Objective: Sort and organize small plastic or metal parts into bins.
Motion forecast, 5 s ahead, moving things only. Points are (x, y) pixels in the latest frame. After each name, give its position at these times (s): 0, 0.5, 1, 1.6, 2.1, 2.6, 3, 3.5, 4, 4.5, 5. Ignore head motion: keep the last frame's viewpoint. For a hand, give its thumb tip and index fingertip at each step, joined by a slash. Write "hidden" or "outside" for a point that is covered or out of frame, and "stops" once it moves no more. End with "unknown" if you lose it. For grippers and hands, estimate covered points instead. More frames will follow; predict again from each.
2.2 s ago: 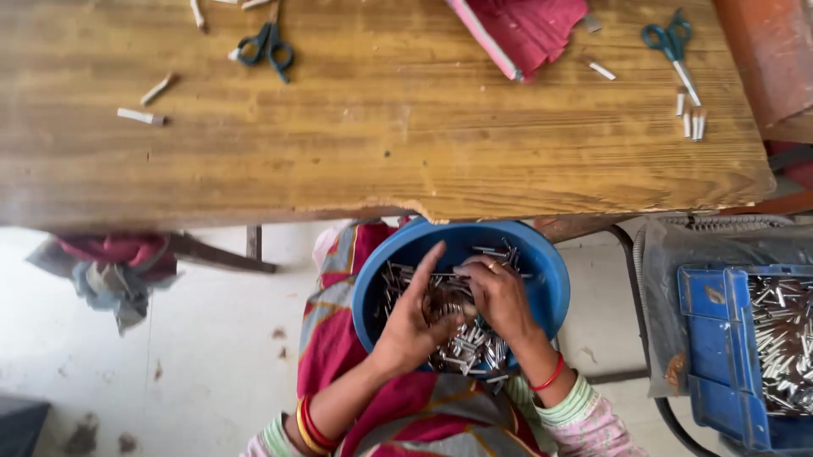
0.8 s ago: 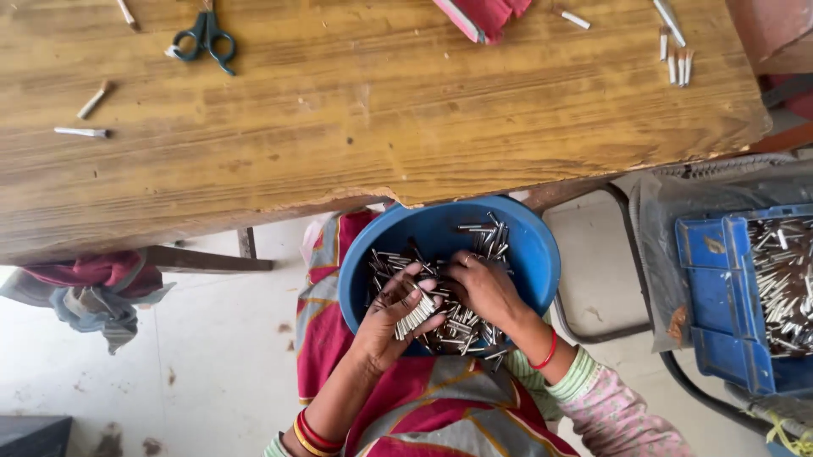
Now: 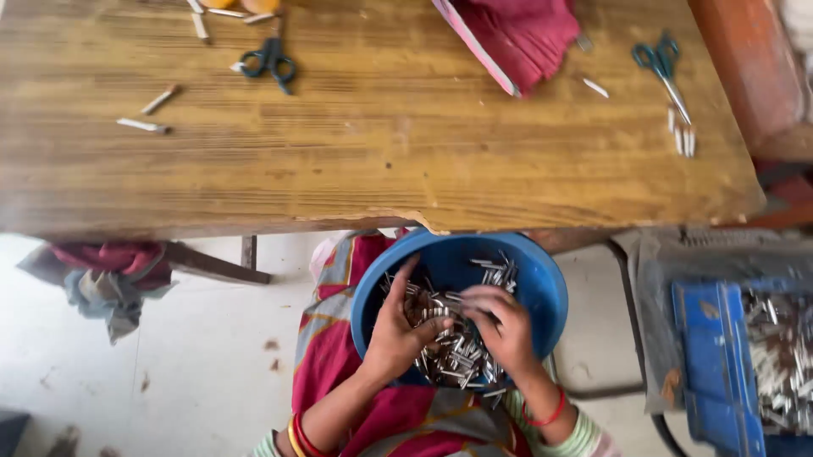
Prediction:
bunch of small brush heads: (429, 315) (440, 311) (441, 320) (446, 315) (440, 313) (427, 313) (441, 314) (425, 336) (425, 300) (435, 338) (434, 351)
small metal comb: (447, 302) (442, 289) (438, 295) (441, 292) (442, 292) (444, 325) (448, 296) (458, 297) (468, 298) stops
left hand: (450, 322)/(424, 253) (462, 327)/(431, 254) (461, 336)/(430, 265) (462, 332)/(433, 256) (462, 332)/(437, 264) (459, 325)/(423, 253) (462, 328)/(441, 258) (410, 303)/(418, 292) unknown
right hand: (467, 309)/(468, 303) (464, 294)/(459, 288) (466, 296)/(456, 291) (466, 294)/(460, 288) (462, 303)/(458, 290) (472, 300)/(465, 297) (470, 292)/(465, 287) (453, 328)/(438, 288) (439, 326)/(422, 303) (427, 372)/(418, 303) (428, 355)/(418, 306)

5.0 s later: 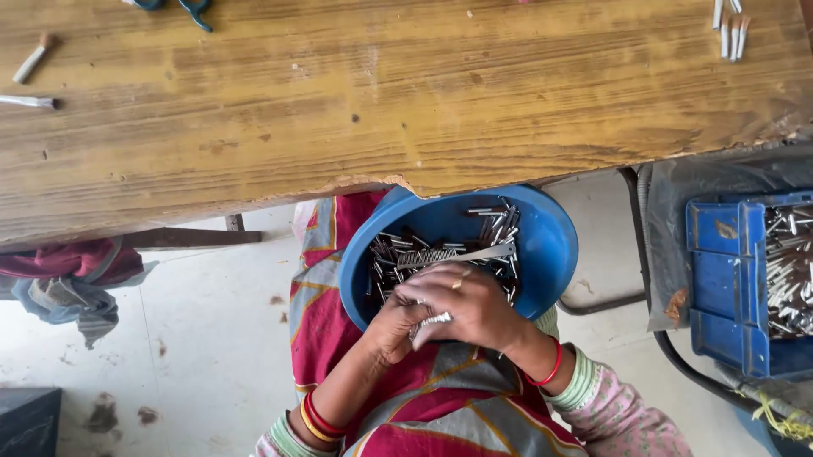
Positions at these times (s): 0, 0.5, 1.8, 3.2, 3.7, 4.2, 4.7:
bunch of small brush heads: (429, 320) (417, 285) (443, 296) (435, 290) (475, 296) outside hidden
small metal comb: (457, 256) (453, 246) (445, 262) (437, 273) hidden hidden hidden
left hand: (440, 304)/(444, 281) (427, 284)/(423, 246) (461, 313)/(431, 235) (453, 300)/(422, 231) (494, 311)/(483, 246) outside (393, 315)/(367, 253)
right hand: (423, 326)/(407, 278) (470, 269)/(465, 257) (473, 272)/(463, 264) (470, 263)/(459, 260) (430, 273)/(427, 258) unknown

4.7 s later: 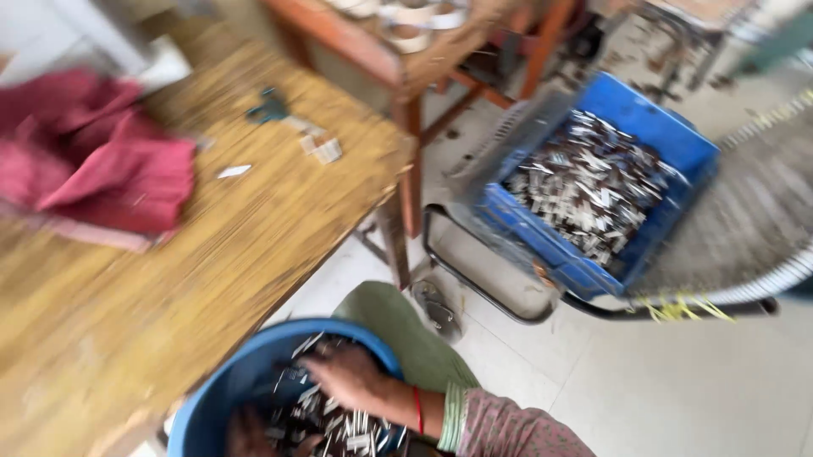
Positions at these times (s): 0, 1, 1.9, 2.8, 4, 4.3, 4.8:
small metal comb: hidden (304, 353) hidden (322, 347) (322, 347) (322, 347) hidden
bunch of small brush heads: hidden (299, 384) (311, 390) (296, 401) (291, 406) (299, 420) (313, 363)
left hand: (311, 438)/(246, 406) (309, 382)/(308, 363) (331, 388)/(315, 368) (329, 380)/(317, 365) (289, 384)/(302, 359) (320, 398)/(309, 357) (285, 412)/(265, 389)
right hand: (316, 380)/(302, 362) (296, 363)/(288, 357) (291, 413)/(269, 398) (284, 455)/(234, 423) (296, 412)/(264, 407) outside/(227, 432) (302, 340)/(319, 345)

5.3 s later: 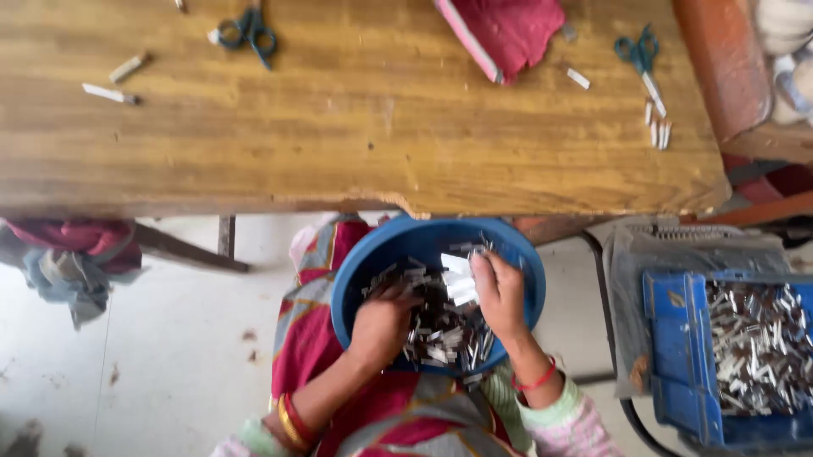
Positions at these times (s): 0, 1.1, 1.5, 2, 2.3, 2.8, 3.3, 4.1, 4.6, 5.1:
bunch of small brush heads: (460, 278) (403, 289) (419, 295) (419, 295) (419, 290) (428, 292) (419, 297) (392, 280) (402, 282) (410, 290)
green-handled scissors: hidden (470, 301) (453, 309) (452, 307) (454, 316) (427, 326) (453, 284) (440, 294) (456, 289) (450, 305)
left hand: (406, 317)/(421, 300) (394, 267)/(401, 262) (411, 268)/(422, 267) (412, 268)/(424, 267) (404, 268)/(414, 269) (412, 271)/(441, 272) (426, 279)/(428, 273) (395, 265)/(395, 259) (398, 263)/(401, 260) (398, 265)/(408, 263)
right hand: (476, 258)/(475, 274) (479, 327)/(481, 295) (472, 321)/(464, 301) (473, 317)/(463, 298) (452, 319)/(456, 301) (422, 321)/(425, 316) (457, 290)/(473, 274) (447, 324)/(450, 292) (451, 314)/(457, 295) (455, 322)/(446, 295)

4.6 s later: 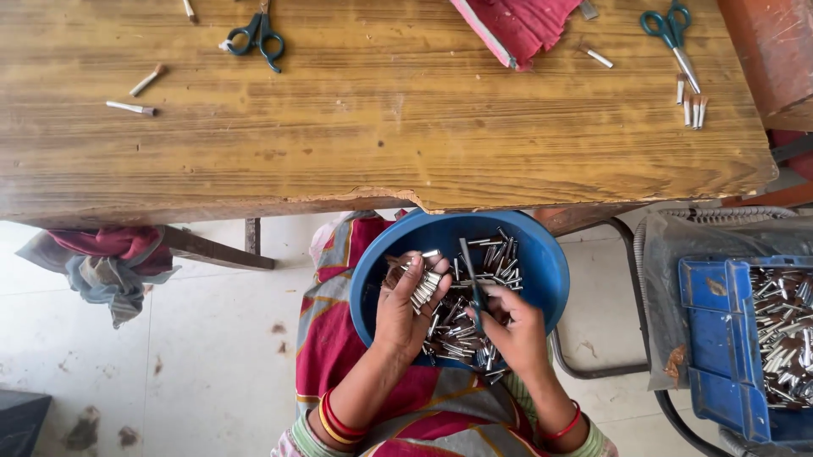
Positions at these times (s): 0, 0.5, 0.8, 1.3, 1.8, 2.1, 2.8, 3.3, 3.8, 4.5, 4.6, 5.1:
small metal comb: (475, 284) (475, 284) (475, 284) (475, 284) (475, 284) (475, 284) (475, 284) (475, 284) (475, 284) (462, 271) (460, 269) (450, 258)
bunch of small brush heads: (419, 281) (428, 288) (435, 286) (423, 291) (415, 297) (414, 295) (415, 297) (405, 293) (442, 341) (420, 307) stops
green-handled scissors: (475, 287) (470, 303) (471, 305) (474, 310) (469, 316) (478, 301) (465, 305) (466, 303) (467, 319) (468, 350) stops
single brush head with brown bristles: hidden hidden hidden (483, 153) (508, 103) stops
left hand: (415, 261)/(418, 258) (416, 264)/(426, 261) (425, 268)/(433, 267) (414, 264)/(421, 264) (404, 266)/(417, 271) (406, 266)/(418, 272) (408, 267)/(418, 271) (397, 270)/(404, 267) (443, 336)/(444, 313) (424, 293)/(424, 272) stops
right hand: (471, 313)/(477, 293) (475, 321)/(465, 293) (433, 317)/(423, 306) (497, 189)/(507, 174) (475, 325)/(467, 298) (479, 326)/(485, 290) (473, 329)/(471, 292) (478, 329)/(477, 298) (429, 364)/(418, 310) (447, 308)/(444, 290) (449, 305)/(445, 289) (470, 281)/(462, 255)

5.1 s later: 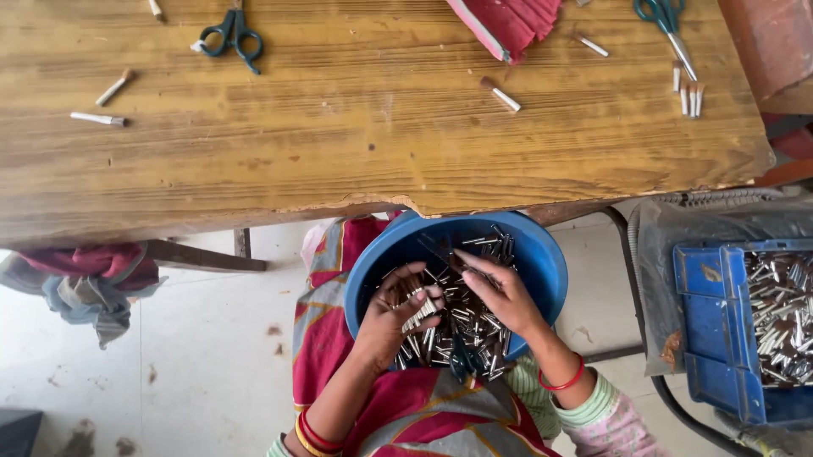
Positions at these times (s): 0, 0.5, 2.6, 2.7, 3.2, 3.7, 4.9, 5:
small metal comb: (445, 254) (429, 308) (426, 290) (426, 290) (426, 290) (427, 314) (438, 279) (448, 320)
bunch of small brush heads: (415, 305) (418, 302) (451, 318) (438, 309) (418, 341) (418, 300) (439, 310) (424, 302)
left hand: (423, 292)/(423, 267) (433, 306)/(415, 251) (443, 306)/(451, 295) (438, 301)/(446, 294) (424, 321)/(427, 301) (435, 315)/(410, 256) (456, 327)/(429, 251) (450, 318)/(418, 247)
right hand: (466, 277)/(457, 250) (467, 302)/(452, 299) (447, 329)/(437, 286) (439, 332)/(427, 275) (433, 316)/(427, 295) (469, 297)/(459, 293) (470, 291)/(457, 279) (467, 288)/(460, 284)

